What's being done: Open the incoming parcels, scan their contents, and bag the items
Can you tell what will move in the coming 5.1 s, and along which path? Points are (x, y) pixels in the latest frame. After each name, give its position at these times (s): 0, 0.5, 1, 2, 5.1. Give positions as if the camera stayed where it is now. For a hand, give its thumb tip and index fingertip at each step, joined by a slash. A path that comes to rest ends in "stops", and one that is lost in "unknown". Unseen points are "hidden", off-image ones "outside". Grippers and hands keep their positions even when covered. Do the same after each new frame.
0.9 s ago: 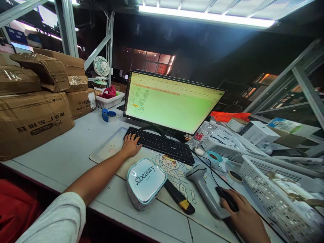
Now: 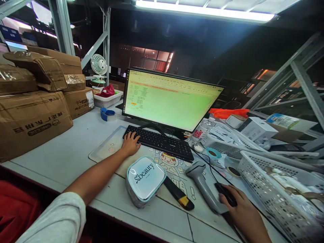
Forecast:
left hand: (140, 143)/(139, 136) (140, 143)/(139, 136) (140, 143)/(139, 136) (140, 140)/(139, 136) outside

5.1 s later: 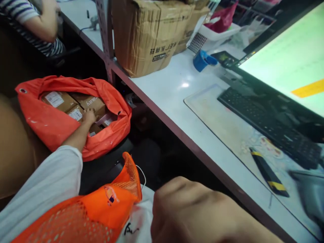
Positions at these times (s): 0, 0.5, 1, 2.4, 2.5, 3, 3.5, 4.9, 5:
grey barcode scanner: (311, 194) (311, 194) hidden outside outside outside outside outside outside
black and yellow utility knife: (268, 173) (268, 173) (268, 173) (268, 173) (268, 173) (268, 173) (268, 173) (262, 172) (263, 168)
small taped cardboard parcel: (94, 106) (95, 104) (94, 105) (260, 127) (259, 127) (257, 125) hidden (247, 123) (249, 122)
left hand: (101, 111)/(96, 110) (97, 114)/(93, 112) (98, 115)/(98, 111) (262, 98)/(246, 94) (258, 96)/(241, 89) (231, 132)/(225, 102) unknown

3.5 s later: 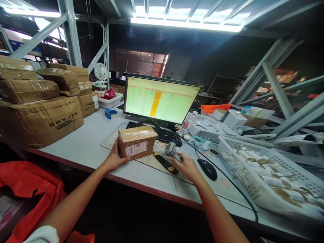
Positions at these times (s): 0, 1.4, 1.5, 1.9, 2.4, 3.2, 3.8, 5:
grey barcode scanner: (174, 153) (183, 157) stops
black and yellow utility knife: (165, 164) (167, 165) (164, 162) (164, 148) (167, 152) (168, 162) (147, 145) (156, 149)
small taped cardboard parcel: hidden (132, 143) (132, 142) (132, 144) hidden hidden (123, 142) (113, 138)
right hand: (172, 159)/(174, 155) (155, 156)/(158, 151) (157, 162)/(158, 155) (157, 137)/(157, 142) (158, 142)/(161, 149) (161, 151)/(161, 158) (142, 146)/(141, 134) (152, 153)/(146, 140)

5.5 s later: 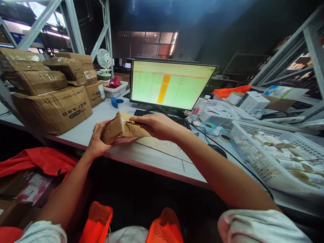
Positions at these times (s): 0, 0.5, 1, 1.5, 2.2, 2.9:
black and yellow utility knife: (140, 125) (168, 136) (166, 140) hidden hidden hidden
small taped cardboard parcel: (123, 129) (126, 138) (133, 136) (133, 136) (137, 137) (131, 135)
left hand: (119, 142)/(110, 121) (112, 144)/(106, 127) (133, 140)/(128, 125) (132, 136)/(131, 130) (135, 136)/(132, 130) (128, 147)/(128, 142)
right hand: (140, 126)/(129, 119) (168, 135)/(161, 132) (162, 132)/(160, 128) (134, 127)/(134, 123) (137, 119)/(139, 125) (139, 114)/(138, 115)

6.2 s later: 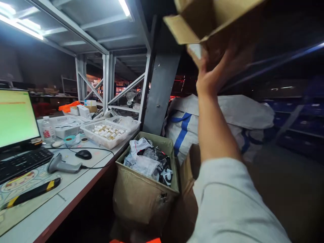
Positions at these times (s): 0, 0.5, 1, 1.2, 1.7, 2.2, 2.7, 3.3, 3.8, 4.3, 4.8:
small taped cardboard parcel: (218, 27) (206, 89) hidden hidden hidden hidden hidden hidden hidden hidden hidden
right hand: (200, 70)/(204, 78) (108, 122)/(107, 118) outside outside outside outside outside unknown

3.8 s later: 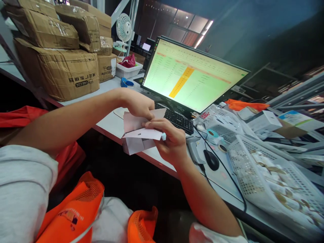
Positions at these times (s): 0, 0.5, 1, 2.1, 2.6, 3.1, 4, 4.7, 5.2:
grey barcode scanner: (194, 151) (194, 151) (194, 151) (194, 151) (194, 151) (194, 151) (194, 151) (197, 137) (157, 133)
white and pink product box: (142, 137) (141, 135) (140, 134) (144, 135) (143, 135) (142, 135) (153, 146) (131, 168) (133, 170)
white paper card: (144, 134) (143, 130) (142, 129) (145, 127) (145, 126) hidden hidden hidden hidden
right hand: (154, 132)/(144, 129) (153, 127)/(146, 130) (150, 128)/(147, 132) (158, 126)/(155, 128) (155, 126)/(151, 130) (153, 126)/(151, 129) (182, 141)/(173, 137) (191, 142)/(194, 145) (158, 141)/(165, 142)

